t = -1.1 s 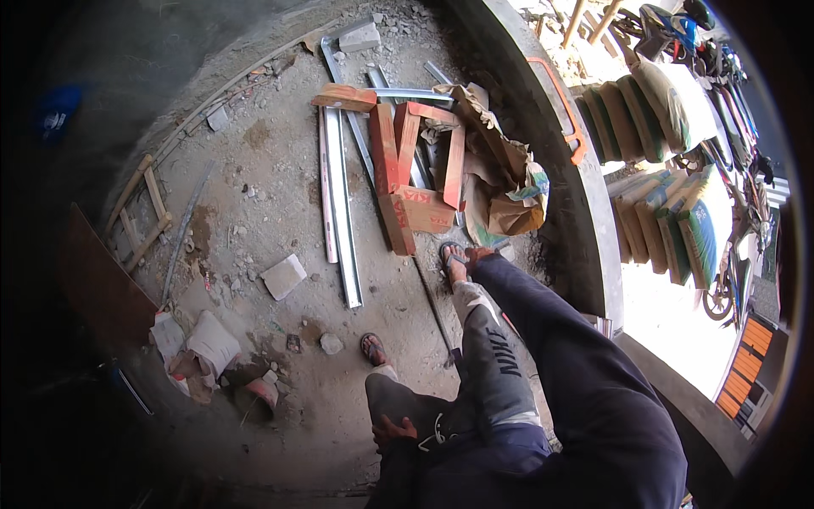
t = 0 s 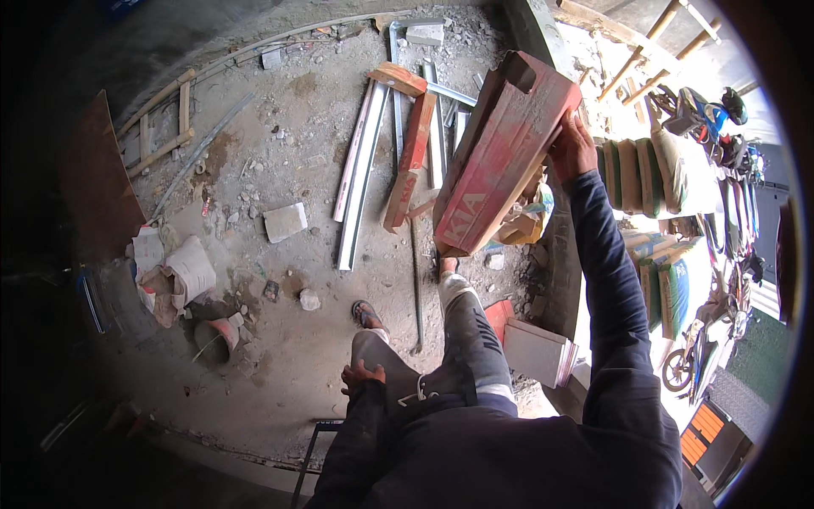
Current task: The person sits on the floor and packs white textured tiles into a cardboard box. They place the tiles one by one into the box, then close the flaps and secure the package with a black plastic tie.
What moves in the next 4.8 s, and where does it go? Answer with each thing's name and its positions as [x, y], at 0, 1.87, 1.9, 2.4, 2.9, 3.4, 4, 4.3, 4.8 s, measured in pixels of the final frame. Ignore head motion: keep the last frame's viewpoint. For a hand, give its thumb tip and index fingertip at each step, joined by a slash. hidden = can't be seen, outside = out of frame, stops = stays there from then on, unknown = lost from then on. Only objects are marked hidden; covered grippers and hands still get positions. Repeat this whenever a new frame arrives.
L-shaped cardboard box half with wide flaps: [509, 150] [320, 358] [320, 362] [312, 312] [317, 260] [378, 229] [414, 233] [411, 225] [415, 220]
L-shaped cardboard box half with narrow flaps: [490, 172] [457, 249] [446, 263] [439, 265] [439, 265] [439, 265] [468, 276] [467, 276] [461, 283]
left hand: [379, 368]/[359, 361] [335, 412]/[321, 398] [334, 414]/[321, 401] [320, 383]/[308, 362] [304, 330]/[297, 310] [360, 273]/[356, 261] [389, 255]/[392, 244] [388, 243]/[393, 231] [389, 246]/[392, 237]
right hand: [570, 113]/[552, 106] [526, 328]/[485, 302] [520, 335]/[481, 306] [437, 381]/[433, 374] [451, 371]/[452, 368] [433, 286]/[444, 295] [485, 270]/[495, 263] [484, 267]/[491, 262] [482, 292]/[492, 290]

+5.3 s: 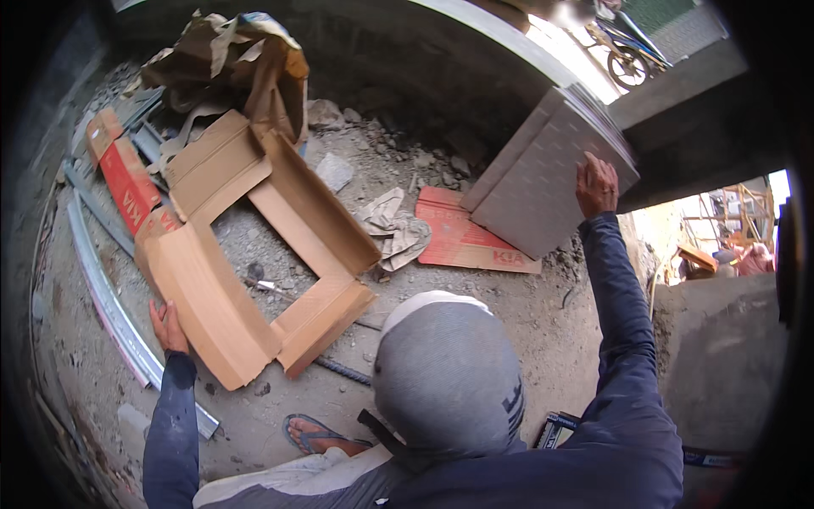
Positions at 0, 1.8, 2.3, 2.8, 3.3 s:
L-shaped cardboard box half with wide flaps: [201, 274] [200, 316] [194, 326] [196, 311] [197, 319]
white textured tile: [549, 176] [235, 185] [264, 241] [280, 250] [267, 243]
left hand: [165, 300]/[154, 299] [209, 306]/[188, 307] [240, 342]/[234, 339] [242, 344]/[231, 333] [241, 342]/[232, 331]
right hand: [581, 167]/[589, 152] [129, 90]/[163, 60] [184, 200]/[200, 171] [213, 203]/[211, 185] [298, 343]/[281, 334]

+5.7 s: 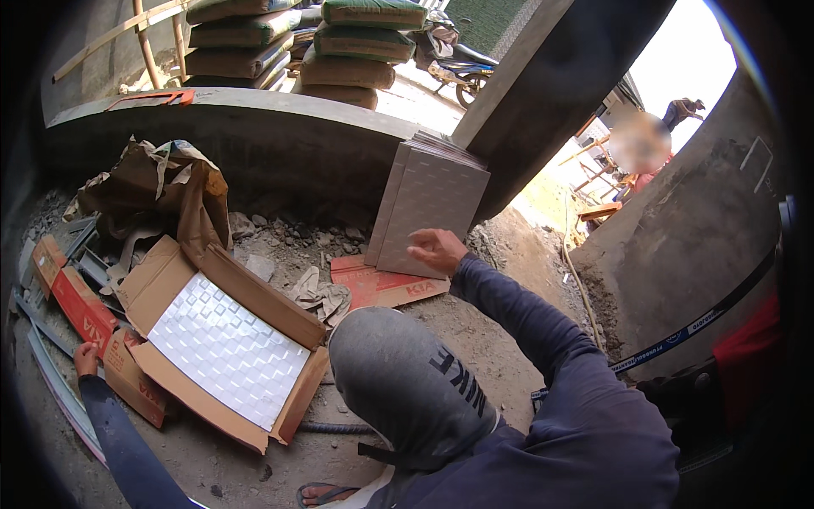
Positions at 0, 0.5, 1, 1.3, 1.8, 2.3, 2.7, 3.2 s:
L-shaped cardboard box half with wide flaps: [159, 363] [159, 363] [159, 363] [159, 363] [159, 363] [172, 370] [177, 358] [190, 345]
white textured tile: [430, 214] [425, 214] [394, 228] [238, 264] [217, 338] [230, 342] stops
left hand: [95, 343]/[95, 344] [87, 431]/[89, 433] [92, 387]/[90, 390] [88, 367]/[88, 371] [99, 376]/[97, 382] [159, 358]/[174, 377] [168, 366]/[187, 373] [177, 361]/[194, 367]
right hand: [409, 251]/[412, 238] [442, 174]/[451, 159] [432, 156]/[435, 143] [214, 145]/[226, 123] [148, 296]/[150, 274] [176, 305]/[168, 288] [217, 309]/[217, 276] [221, 315]/[222, 299]

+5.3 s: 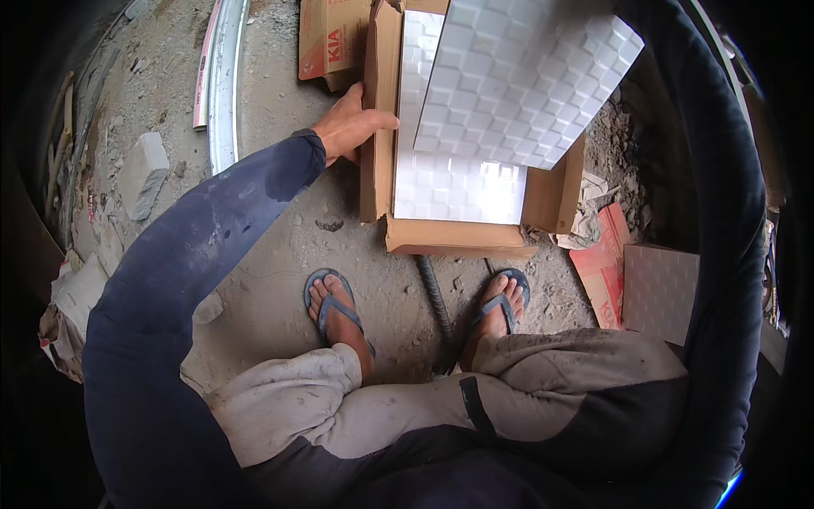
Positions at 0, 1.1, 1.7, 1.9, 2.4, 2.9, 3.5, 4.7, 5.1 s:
L-shaped cardboard box half with wide flaps: [382, 102] [380, 111] [387, 112] [399, 113] [398, 113] [399, 101] [407, 52] [385, 84] [371, 95]
L-shaped cardboard box half with narrow flaps: [555, 191] [555, 191] [547, 168] [543, 167] stops
white textured tile: [515, 76] [458, 123] stops
white textured tile: [661, 293] [661, 293] [661, 293] [661, 293] [661, 293] [661, 293] [688, 285] [661, 91] [491, 53]
left hand: [397, 121]/[371, 91] [401, 119]/[354, 104] [385, 123]/[385, 141] [420, 138]/[403, 144] [428, 145]/[405, 146] [426, 145]/[403, 141] [434, 35]/outside [391, 56]/[346, 11] [363, 68]/[364, 80]
right hand: outside [492, 35]/[507, 13] [541, 81]/[570, 57] [551, 149]/[563, 144] [468, 296]/[473, 285] [461, 259]/[474, 262] [735, 288]/[746, 297] unknown

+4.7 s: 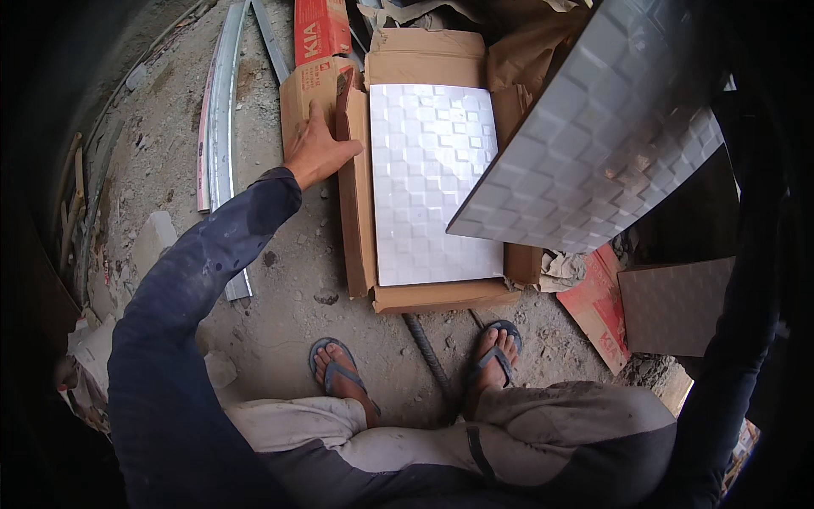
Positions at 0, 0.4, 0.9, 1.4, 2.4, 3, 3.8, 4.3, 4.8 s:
L-shaped cardboard box half with wide flaps: [356, 172] [345, 184] [352, 180] [353, 189] [354, 175] [374, 167] [340, 130] [349, 158] [342, 179]
white textured tile: [598, 134] [437, 135] [433, 183] [434, 191] stops
white textured tile: [674, 305] [674, 305] [674, 305] [674, 305] [674, 305] [674, 305] [710, 326] [732, 336] [449, 162]
left hand: [355, 146]/[312, 105] [330, 164]/[337, 169] [353, 159]/[345, 160] [367, 160]/[345, 157] [379, 168]/[346, 164] [396, 174]/[388, 185] [316, 121]/[289, 112] [358, 176]/[336, 159] [331, 177]/[346, 180]
right hand: outside/[667, 10] [399, 0]/[440, 11] [393, 83]/[409, 82] [485, 277]/[502, 259] [484, 159]/[478, 143] [466, 142]/[491, 125] [724, 307]/[739, 308] [767, 273]/[754, 309] outside

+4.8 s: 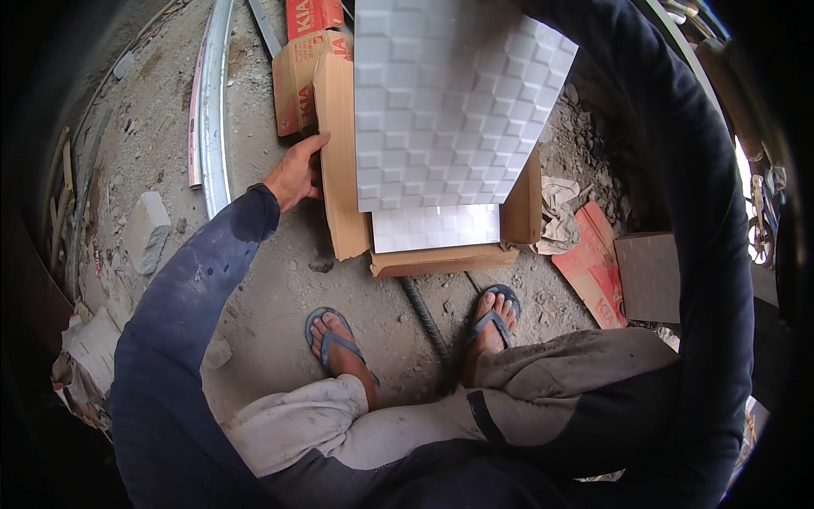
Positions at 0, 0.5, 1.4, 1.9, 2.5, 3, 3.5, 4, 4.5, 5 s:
L-shaped cardboard box half with wide flaps: [338, 140] [355, 143] [361, 123] [349, 85] [349, 85] [349, 85] [349, 85] [354, 158] [352, 149] [352, 106]
white textured tile: [452, 102] [427, 135] [450, 145] [451, 155] [451, 155] [451, 155] [451, 155] hidden hidden hidden
white textured tile: [651, 277] [651, 277] [651, 277] [681, 268] [676, 278] [689, 271] [496, 81] [432, 147] stops
left hand: [330, 133]/[342, 141] [354, 139]/[342, 147] [386, 148]/[347, 141] [434, 98]/[438, 69] [478, 68]/[470, 64] [481, 57]/[467, 55] [312, 88]/[305, 88] [337, 214]/[362, 242] [343, 217]/[371, 235] [329, 171]/[339, 205]
right hand: outside [397, 26]/[421, 34] [477, 107]/[508, 88] [734, 263]/[744, 263] [736, 277]/[735, 281] [752, 259]/[749, 267] outside [382, 39]/[394, 33] [407, 58]/[420, 28] [665, 237]/[682, 234]

